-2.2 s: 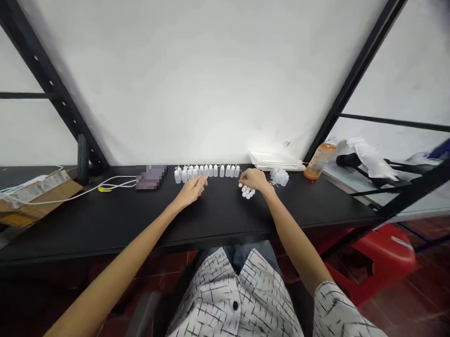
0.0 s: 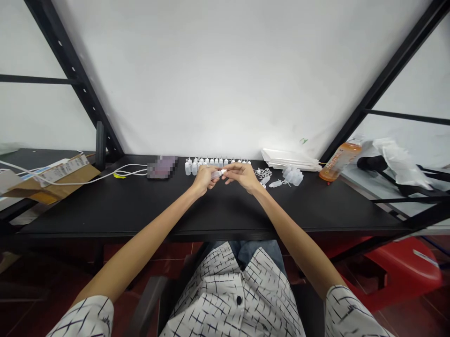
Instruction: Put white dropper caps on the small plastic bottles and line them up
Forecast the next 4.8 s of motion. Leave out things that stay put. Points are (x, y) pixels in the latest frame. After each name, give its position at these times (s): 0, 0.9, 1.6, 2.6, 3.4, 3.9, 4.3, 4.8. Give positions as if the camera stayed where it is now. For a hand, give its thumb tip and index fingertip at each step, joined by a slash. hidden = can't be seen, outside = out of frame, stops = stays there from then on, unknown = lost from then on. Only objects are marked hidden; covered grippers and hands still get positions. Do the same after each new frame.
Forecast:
small translucent plastic bottle: (217, 175) (222, 165) (223, 176) (228, 175) (228, 179) (227, 177) stops
white screw cap: (222, 172) (229, 163) (230, 173) (233, 174) (232, 179) hidden hidden hidden
left hand: (218, 171)/(222, 171) (224, 163)/(224, 165) (225, 172)/(225, 173) (226, 170)/(230, 174) (225, 172)/(228, 179) (225, 171)/(230, 177) (225, 169)/(230, 174) (223, 169)/(229, 172)
right hand: (223, 174)/(223, 171) (229, 167)/(227, 163) (229, 172)/(228, 172) (232, 167)/(233, 173) (226, 172)/(234, 183) (230, 177)/(234, 182) (230, 173)/(234, 182) (231, 174)/(232, 176)

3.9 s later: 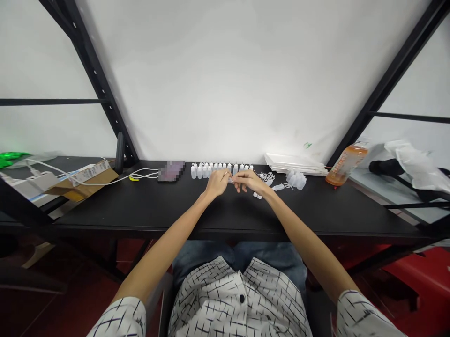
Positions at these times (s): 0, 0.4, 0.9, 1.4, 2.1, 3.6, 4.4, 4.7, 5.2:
right hand: (231, 179)/(236, 185) (231, 175)/(236, 184) (231, 176)/(234, 179) (229, 175)/(236, 184) (230, 172)/(242, 182) (244, 162)/(245, 165) (240, 165)/(242, 167) stops

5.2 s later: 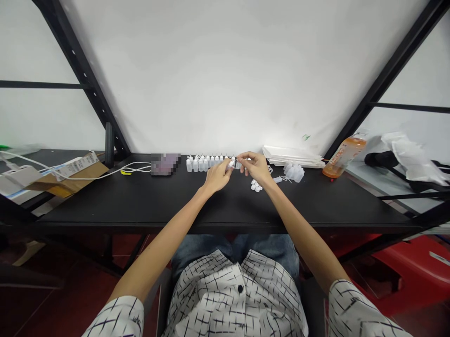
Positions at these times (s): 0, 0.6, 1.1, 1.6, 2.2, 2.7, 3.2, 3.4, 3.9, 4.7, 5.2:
small translucent plastic bottle: (231, 166) (231, 166) (230, 169) (231, 167) (229, 169) (211, 167) (193, 166) (193, 166) (200, 164) stops
white screw cap: (233, 163) (233, 163) (232, 167) (234, 165) (232, 165) (216, 162) (200, 159) (194, 158) (201, 157) stops
small translucent plastic bottle: (266, 176) (266, 176) (266, 176) (266, 176) (266, 176) (266, 176) (266, 176) (266, 176) (266, 176) (263, 158) (233, 171)
left hand: (231, 168)/(232, 165) (231, 169)/(232, 166) (229, 172)/(232, 169) (230, 170)/(234, 166) (232, 172)/(233, 169) (196, 154)/(199, 155) (197, 161)/(197, 169) (197, 161)/(197, 170) (204, 165)/(203, 172) (223, 169)/(225, 173) (231, 173)/(232, 167)
right hand: (236, 158)/(237, 160) (236, 158)/(237, 161) (234, 163)/(235, 166) (234, 161)/(235, 164) (232, 161)/(234, 163) (218, 156)/(215, 156) (214, 156)/(212, 157) (218, 154)/(216, 153) (269, 164)/(270, 165) (262, 154)/(262, 151) (234, 169)/(234, 167)

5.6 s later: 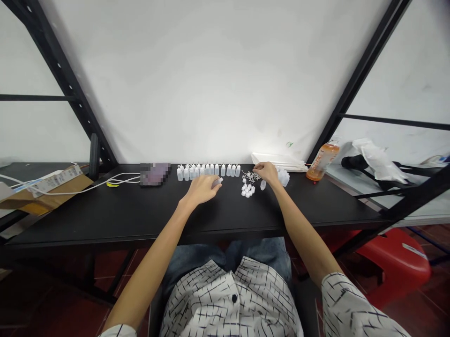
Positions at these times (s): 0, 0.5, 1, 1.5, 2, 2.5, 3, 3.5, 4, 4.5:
small white dropper tip: hidden hidden (245, 165) (224, 176) (221, 179) (220, 180) (223, 176) (221, 178) (223, 173) (224, 174)
left hand: (219, 185)/(218, 184) (221, 186)/(218, 187) (219, 186)/(219, 184) (217, 182)/(220, 178) (218, 184)/(220, 180) (217, 182)/(220, 180) (218, 180)/(221, 179) (217, 180)/(223, 180) (221, 177)/(224, 172) (222, 176)/(224, 174)
right hand: (253, 169)/(253, 169) (248, 176)/(244, 177) (246, 165)/(243, 164) (228, 177)/(223, 177) (221, 178)/(220, 177) (219, 181)/(218, 179) (221, 179)/(221, 175) (221, 180)/(222, 177) (224, 177)/(225, 174) (224, 175)/(223, 173)

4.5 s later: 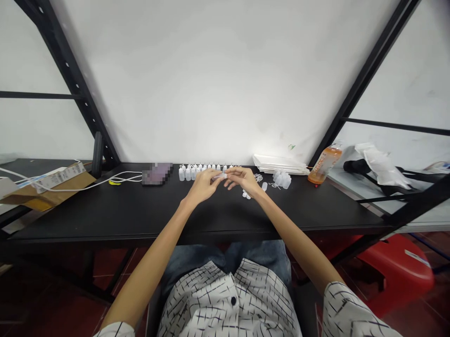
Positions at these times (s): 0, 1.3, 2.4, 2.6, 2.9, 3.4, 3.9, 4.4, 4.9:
left hand: (223, 177)/(225, 175) (222, 181)/(223, 183) (224, 178)/(225, 185) (223, 179)/(221, 188) (223, 181)/(222, 188) (222, 183)/(224, 187) (222, 183)/(226, 183) (220, 173)/(218, 159) (217, 172)/(224, 162)
right hand: (225, 176)/(224, 174) (224, 183)/(222, 179) (226, 180)/(225, 176) (225, 181)/(222, 180) (225, 183)/(223, 181) (224, 183)/(224, 181) (225, 181)/(225, 180) (238, 165)/(235, 165) (249, 182)/(245, 183)

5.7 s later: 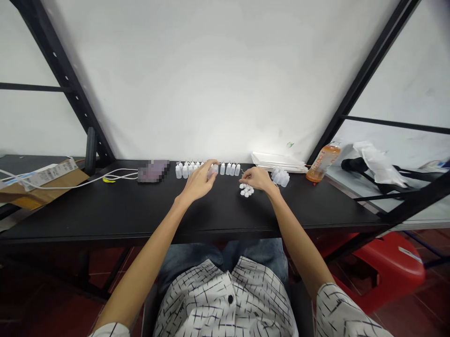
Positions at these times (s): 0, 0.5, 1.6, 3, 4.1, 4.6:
small translucent plastic bottle: (212, 169) (213, 173) (218, 178) (221, 184) (218, 180) (219, 181)
white screw cap: (242, 185) (235, 186) (229, 173) (227, 182) (224, 178) (225, 178)
left hand: (215, 173)/(219, 165) (213, 179)/(220, 174) (223, 184)/(221, 174) (222, 187)/(224, 184) (219, 182)/(222, 183) (219, 182)/(222, 184)
right hand: (240, 180)/(242, 183) (234, 184)/(236, 186) (228, 174)/(228, 172) (222, 175)/(231, 187) (222, 180)/(222, 178) (224, 182)/(221, 178)

